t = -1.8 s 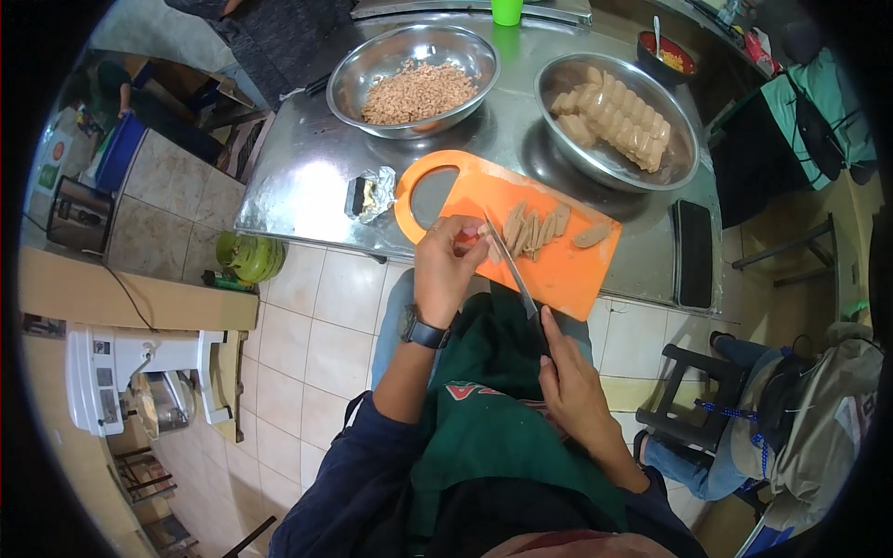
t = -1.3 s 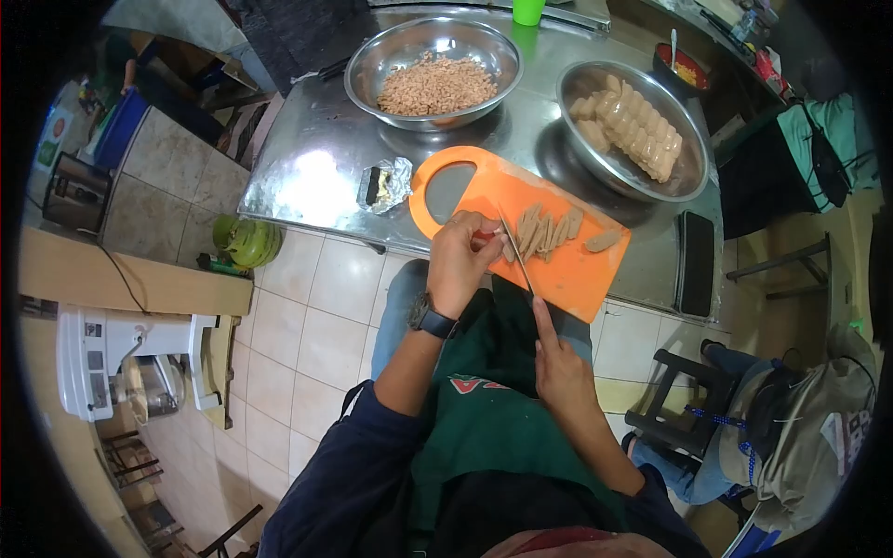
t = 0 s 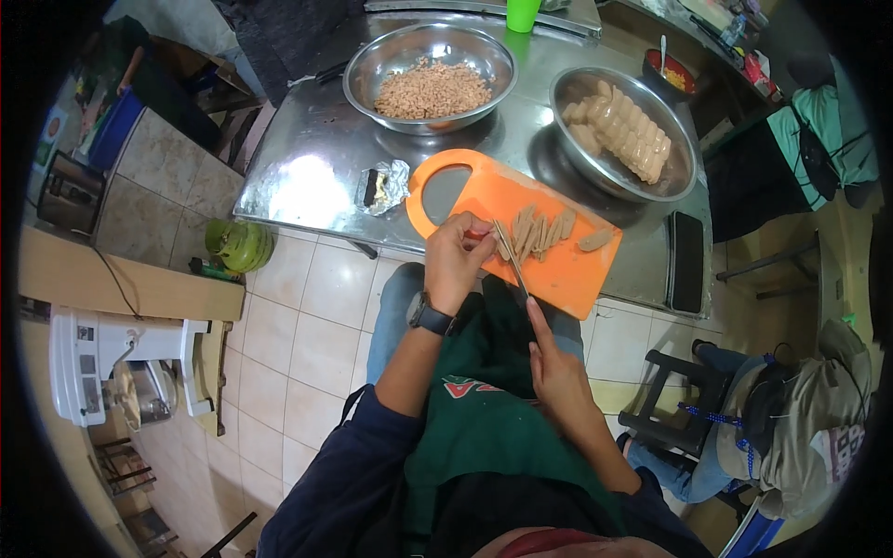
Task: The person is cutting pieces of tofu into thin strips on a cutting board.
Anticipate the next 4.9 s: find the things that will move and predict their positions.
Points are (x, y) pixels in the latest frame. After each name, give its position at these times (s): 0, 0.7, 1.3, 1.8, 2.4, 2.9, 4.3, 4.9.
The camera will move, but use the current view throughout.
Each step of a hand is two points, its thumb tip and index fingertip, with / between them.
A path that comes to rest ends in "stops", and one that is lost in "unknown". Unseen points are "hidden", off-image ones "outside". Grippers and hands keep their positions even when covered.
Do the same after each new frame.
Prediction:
black-handled kitchen knife: (523, 286) (522, 282) (518, 286) (550, 273) (599, 264) (593, 260) (630, 299) (674, 333)
left hand: (494, 236)/(487, 236) (490, 230)/(486, 231) (488, 231)/(485, 233) (499, 221)/(494, 210) (512, 250)/(509, 218) (476, 252)/(470, 189) (428, 275)/(425, 263) (489, 278)/(487, 246)
right hand: (530, 346)/(533, 297) (532, 339)/(534, 290) (525, 341)/(531, 293) (555, 324)/(559, 276) (597, 324)/(607, 277) (589, 318)/(609, 271) (600, 374)/(639, 322) (636, 384)/(672, 343)

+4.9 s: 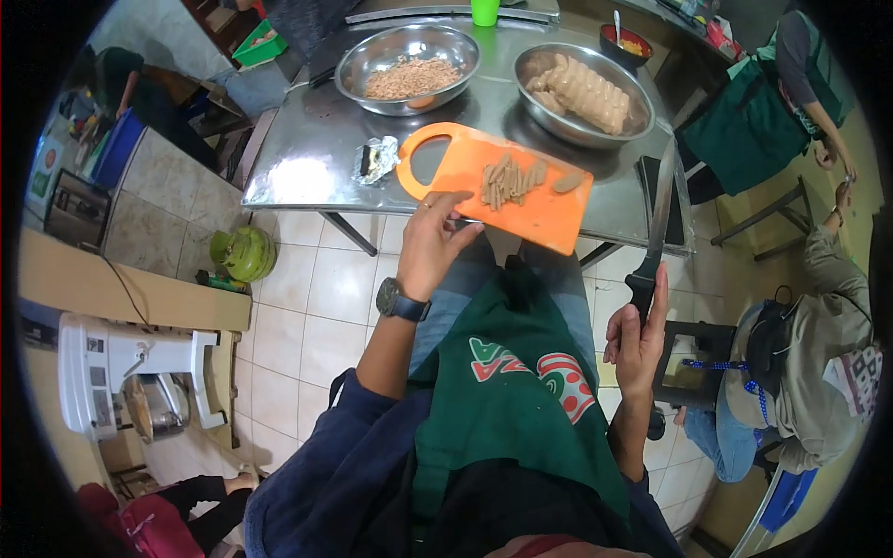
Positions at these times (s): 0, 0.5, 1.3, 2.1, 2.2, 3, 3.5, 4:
black-handled kitchen knife: (654, 251) (653, 245) (647, 243) (508, 240) (495, 241) (504, 235) (494, 220) (499, 235)
beige tofu piece: (539, 172) (539, 172) hidden (454, 189) (453, 187) (473, 189) (466, 187) (466, 188)
left hand: (476, 228)/(470, 199) (481, 207)/(480, 178) (548, 186)/(539, 175) (454, 191)/(447, 178) (452, 193)/(445, 182) (470, 196)/(464, 193) stops
right hand: (629, 305)/(656, 263) (634, 291)/(654, 255) (629, 288)/(649, 255) (524, 291)/(523, 245) (512, 293)/(508, 246) (516, 289)/(512, 236) (509, 275)/(504, 222) (513, 294)/(507, 239)

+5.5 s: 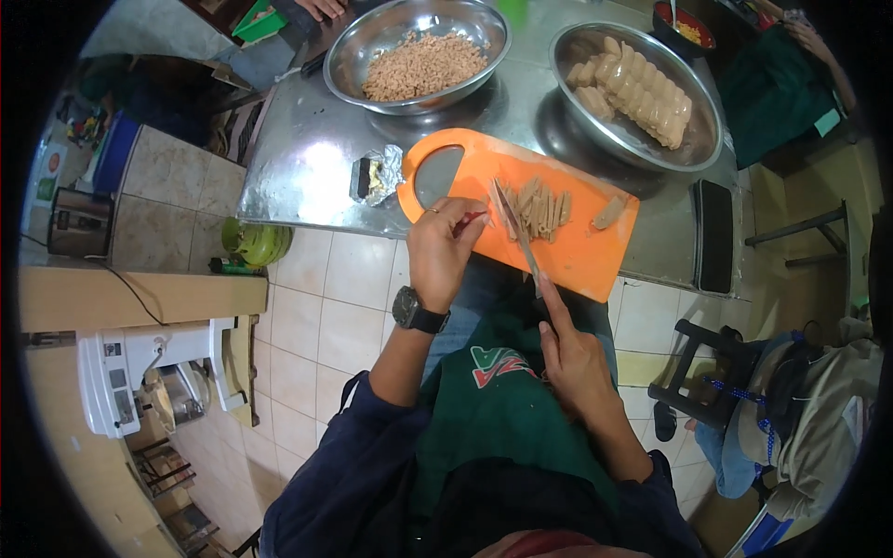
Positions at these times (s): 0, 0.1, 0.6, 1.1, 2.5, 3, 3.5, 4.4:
black-handled kitchen knife: (532, 265) (548, 265) (649, 270) (641, 275) (525, 267) (527, 270) (520, 265) (515, 261)
beige tofu piece: (608, 213) (608, 213) (618, 214) hidden (475, 219) stops
left hand: (483, 219)/(480, 208) (491, 214)/(489, 201) (606, 221)/(606, 201) (540, 206)/(555, 186) (475, 223)/(471, 216) stops
right hand: (546, 331)/(549, 277) (558, 331)/(565, 277) (633, 334)/(653, 286) (624, 343)/(642, 297) (550, 327)/(537, 275) (548, 326)/(539, 275) (541, 321)/(530, 269) (539, 316)/(526, 265)

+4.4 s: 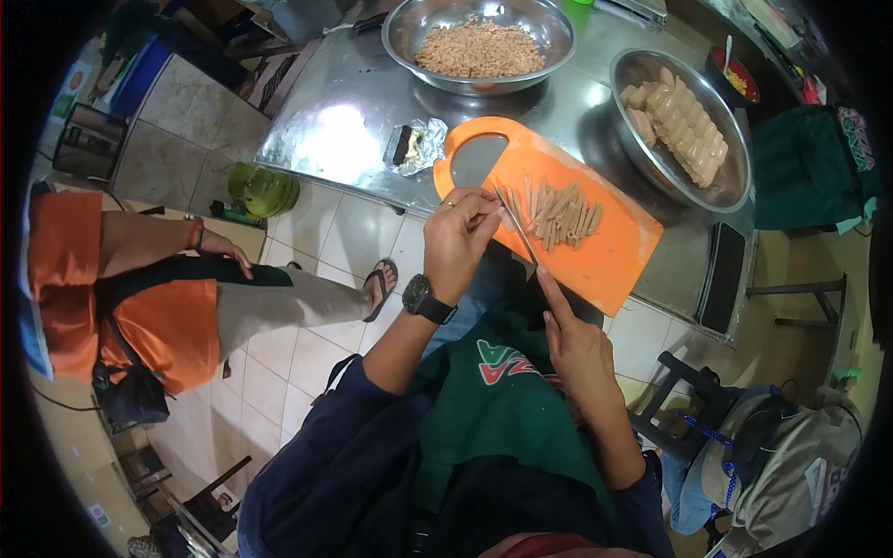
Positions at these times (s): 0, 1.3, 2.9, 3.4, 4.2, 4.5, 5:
black-handled kitchen knife: (534, 259) (498, 238) (615, 279) (622, 272) (606, 271) (566, 261) (557, 265)
left hand: (498, 213)/(495, 206) (418, 184)/(416, 177) (546, 238)/(536, 179) (546, 223)/(552, 186) (534, 221)/(535, 187) (525, 215)/(516, 171) (486, 217)/(480, 190)
right hand: (546, 318)/(545, 266) (527, 305)/(523, 251) (607, 329)/(626, 285) (612, 329)/(631, 285) (599, 332)/(616, 284) (567, 325)/(583, 273) (559, 329)/(574, 274)

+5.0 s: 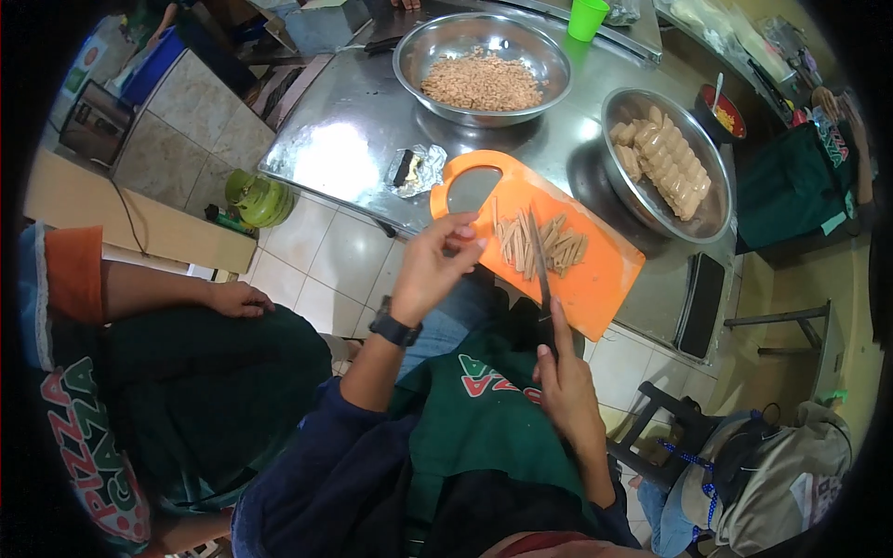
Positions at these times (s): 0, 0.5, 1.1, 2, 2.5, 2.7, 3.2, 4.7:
black-handled kitchen knife: (544, 290) (539, 292) (556, 291) (565, 284) (552, 304) (554, 303) (554, 298) (574, 316)
left hand: (479, 241)/(475, 215) (510, 245)/(505, 210) (514, 266)/(511, 205) (507, 224)/(505, 202) (520, 268)/(509, 206) (525, 274)/(514, 210) (529, 260)/(518, 204) (528, 253)/(530, 211)
right hand: (543, 352)/(560, 300) (536, 350)/(556, 299) (545, 358)/(567, 307) (560, 351)/(577, 299) (545, 364)/(567, 314) (547, 364)/(569, 315) (547, 360)/(570, 310) (568, 384)/(583, 333)

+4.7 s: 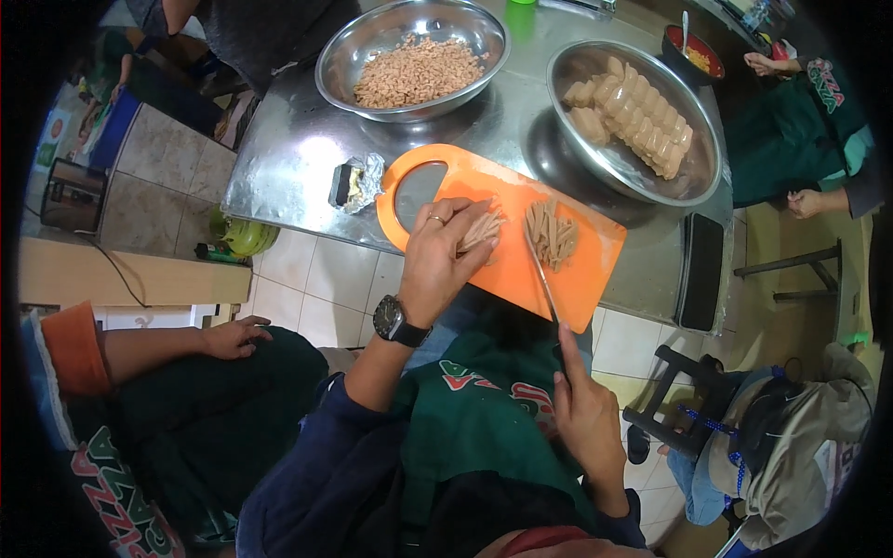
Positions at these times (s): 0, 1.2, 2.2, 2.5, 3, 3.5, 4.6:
black-handled kitchen knife: (553, 307) (563, 283) (538, 282) (537, 278) (535, 283) (534, 283) (519, 278)
left hand: (492, 247)/(485, 202) (484, 254)/(480, 221) (487, 253)/(476, 210) (487, 250)/(483, 214) (490, 249)/(492, 223) (486, 243)/(488, 225) (491, 242)/(489, 229)
right hand: (556, 381)/(564, 325) (574, 348)/(576, 294) (544, 345)/(547, 294) (549, 338)/(549, 285) (550, 345)/(552, 290) (538, 346)/(540, 293) (523, 343)/(527, 290)

